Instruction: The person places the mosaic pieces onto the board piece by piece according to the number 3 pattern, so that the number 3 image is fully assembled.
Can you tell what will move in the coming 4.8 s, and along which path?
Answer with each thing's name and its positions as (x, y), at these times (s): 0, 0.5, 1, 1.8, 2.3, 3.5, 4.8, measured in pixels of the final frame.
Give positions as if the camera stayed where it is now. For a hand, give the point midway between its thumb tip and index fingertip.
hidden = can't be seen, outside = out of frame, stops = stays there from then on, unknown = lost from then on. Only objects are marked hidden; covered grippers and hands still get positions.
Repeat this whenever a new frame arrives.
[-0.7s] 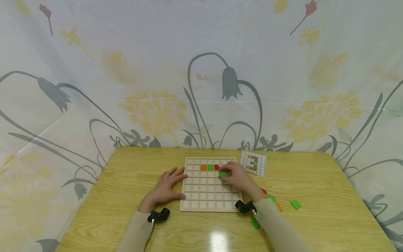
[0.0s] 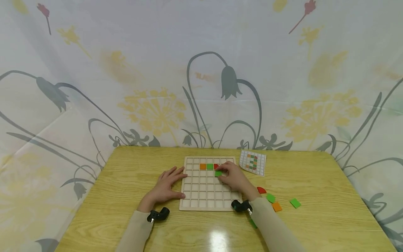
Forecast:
right hand: (218, 174) (219, 174) (219, 173) (219, 174) (222, 172) (252, 179) (274, 206)

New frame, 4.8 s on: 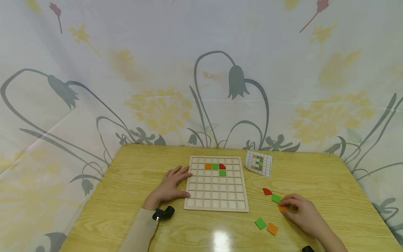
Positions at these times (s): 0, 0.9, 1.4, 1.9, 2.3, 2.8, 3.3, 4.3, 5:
orange square tile: (283, 209) (284, 206) (276, 199) (259, 188) (244, 183) (233, 181) (225, 180) stops
right hand: (280, 208) (281, 204) (273, 197) (257, 188) (242, 182) (231, 180) (223, 180) stops

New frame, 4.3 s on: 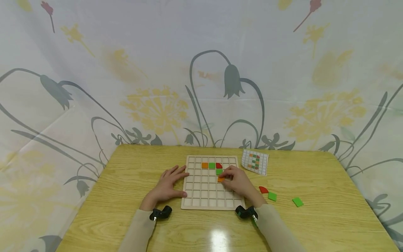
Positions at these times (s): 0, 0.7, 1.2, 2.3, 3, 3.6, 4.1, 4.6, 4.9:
right hand: (222, 179) (221, 179) (220, 180) (225, 177) (252, 181) (269, 191) stops

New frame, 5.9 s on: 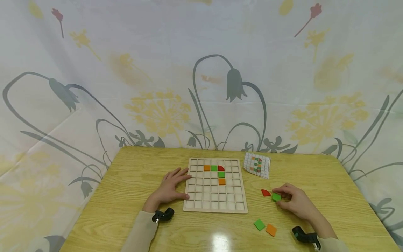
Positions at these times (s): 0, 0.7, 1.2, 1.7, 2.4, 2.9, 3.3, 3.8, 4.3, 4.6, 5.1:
green square tile: (276, 197) (270, 193) (260, 190) (246, 187) (229, 182) (218, 181) (215, 182) stops
right hand: (274, 195) (268, 192) (259, 189) (246, 187) (229, 182) (219, 182) stops

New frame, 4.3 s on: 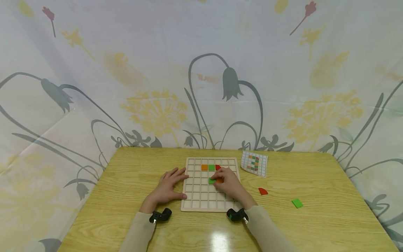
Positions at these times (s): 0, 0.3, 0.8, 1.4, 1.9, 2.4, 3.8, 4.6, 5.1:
green square tile: (257, 224) (257, 224) (257, 224) (257, 224) (257, 224) (257, 224) (256, 219) (256, 216) (256, 210)
right hand: (214, 181) (213, 181) (214, 180) (219, 178) (230, 181) (241, 191) (253, 220) (253, 217) (253, 211)

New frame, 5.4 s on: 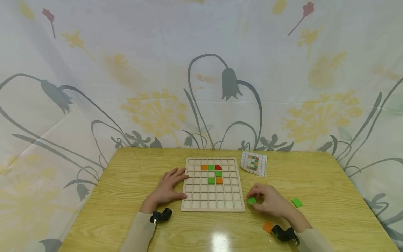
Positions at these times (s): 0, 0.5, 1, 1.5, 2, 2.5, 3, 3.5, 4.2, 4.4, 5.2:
green square tile: (252, 201) (242, 191) (231, 186) (222, 187) stops
right hand: (250, 202) (240, 192) (229, 187) (220, 187) (219, 188) (222, 186) (222, 186) (228, 183) (246, 184) (253, 185) (260, 188)

